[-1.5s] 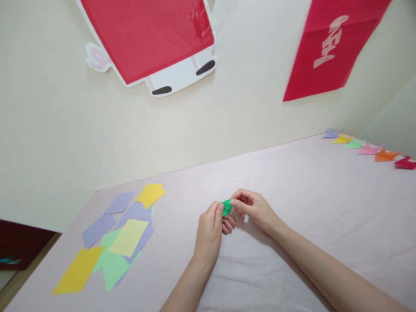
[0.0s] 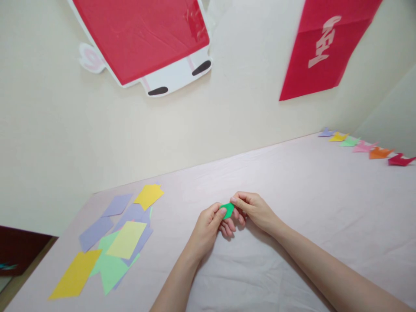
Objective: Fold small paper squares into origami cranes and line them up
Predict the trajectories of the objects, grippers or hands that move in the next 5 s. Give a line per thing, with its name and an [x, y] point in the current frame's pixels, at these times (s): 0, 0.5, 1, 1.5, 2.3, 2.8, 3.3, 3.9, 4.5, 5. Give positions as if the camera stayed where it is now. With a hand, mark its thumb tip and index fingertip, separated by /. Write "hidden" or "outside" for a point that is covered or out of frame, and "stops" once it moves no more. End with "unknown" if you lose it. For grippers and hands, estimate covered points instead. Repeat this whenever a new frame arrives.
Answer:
green origami crane: [228, 211] [226, 212] [221, 213] [221, 210] [223, 210] [225, 211] [224, 208] [222, 210] [218, 201] [222, 204]
left hand: [230, 207]/[234, 218] [230, 213]/[234, 220] [230, 218]/[231, 215] [228, 210]/[220, 204] [224, 211]/[224, 212] [224, 211]/[224, 214] [216, 208]/[218, 211] [221, 209]/[223, 212] [213, 202]/[214, 205] [223, 207]/[220, 201]
right hand: [229, 197]/[235, 211] [228, 200]/[234, 212] [227, 211]/[227, 215] [228, 207]/[228, 208] [227, 207]/[230, 211] [226, 209]/[228, 210] [230, 202]/[232, 207] [226, 208]/[229, 210] [224, 205]/[226, 207] [226, 204]/[227, 208]

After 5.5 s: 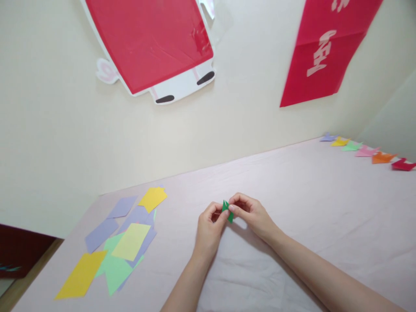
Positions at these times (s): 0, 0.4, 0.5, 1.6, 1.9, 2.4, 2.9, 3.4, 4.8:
green origami crane: [228, 211] [233, 219] [234, 219] [227, 214] [225, 214] [224, 212] [230, 211] stops
left hand: [231, 210]/[231, 213] [237, 215]/[233, 221] [238, 217]/[234, 222] [230, 212]/[228, 215] [228, 210]/[228, 215] [226, 210]/[227, 213] [228, 211]/[229, 212] [225, 208]/[225, 209] [227, 210]/[229, 215]
right hand: [228, 207]/[230, 208] [230, 207]/[233, 211] [231, 207]/[235, 212] [229, 209]/[231, 211] [227, 210]/[230, 212] [229, 210]/[232, 216] [228, 209]/[234, 213] [227, 211]/[232, 217] [228, 208]/[234, 214]

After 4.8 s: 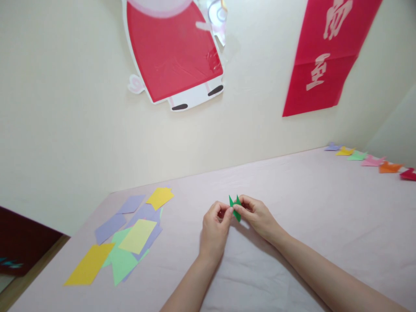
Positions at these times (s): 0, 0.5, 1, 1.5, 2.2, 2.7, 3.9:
left hand: [232, 208]/[233, 214] [235, 208]/[235, 215] [241, 214]/[242, 221] [243, 213]/[243, 216] [235, 208]/[236, 213] [230, 205]/[231, 211] [230, 205]/[229, 200]
right hand: [233, 206]/[238, 213] [233, 204]/[239, 211] [235, 203]/[241, 211] [236, 202]/[241, 207] [235, 203]/[236, 207] [243, 194]/[243, 197] [244, 193]/[235, 196]

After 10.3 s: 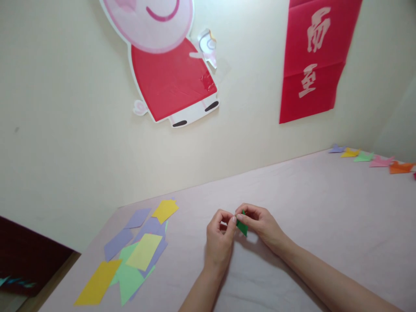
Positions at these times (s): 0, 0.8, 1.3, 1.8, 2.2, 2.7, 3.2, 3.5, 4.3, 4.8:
green origami crane: [242, 224] [242, 226] [238, 218] [235, 219] [238, 217] [234, 210] [234, 211] [234, 212] [242, 219] [239, 221]
left hand: [235, 217]/[236, 223] [235, 218]/[235, 223] [235, 214]/[235, 223] [231, 215]/[231, 223] [238, 217]/[236, 224] [236, 215]/[233, 217] [233, 217]/[230, 220] [233, 217]/[223, 215] [244, 221]/[241, 231] [247, 224]/[249, 236]
right hand: [236, 215]/[239, 219] [234, 215]/[238, 220] [239, 213]/[242, 212] [236, 217]/[238, 218] [238, 215]/[242, 208] [237, 212]/[238, 215] [237, 217]/[242, 213] [236, 217]/[236, 209] [239, 214]/[243, 218] [239, 214]/[243, 221]

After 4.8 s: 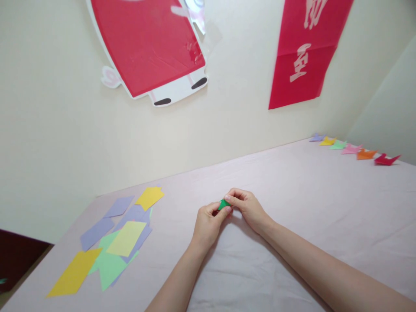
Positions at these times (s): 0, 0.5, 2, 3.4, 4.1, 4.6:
green origami crane: [224, 205] [222, 204] [221, 199] [218, 199] [222, 200] [270, 189]
left hand: [231, 207]/[233, 217] [231, 206]/[231, 215] [227, 205]/[225, 212] [220, 205]/[227, 208] [221, 203]/[225, 208] [223, 206]/[225, 205]
right hand: [223, 197]/[227, 204] [223, 198]/[226, 204] [225, 195]/[226, 200] [223, 201]/[221, 208] [224, 201]/[223, 204] [273, 186]/[273, 189]

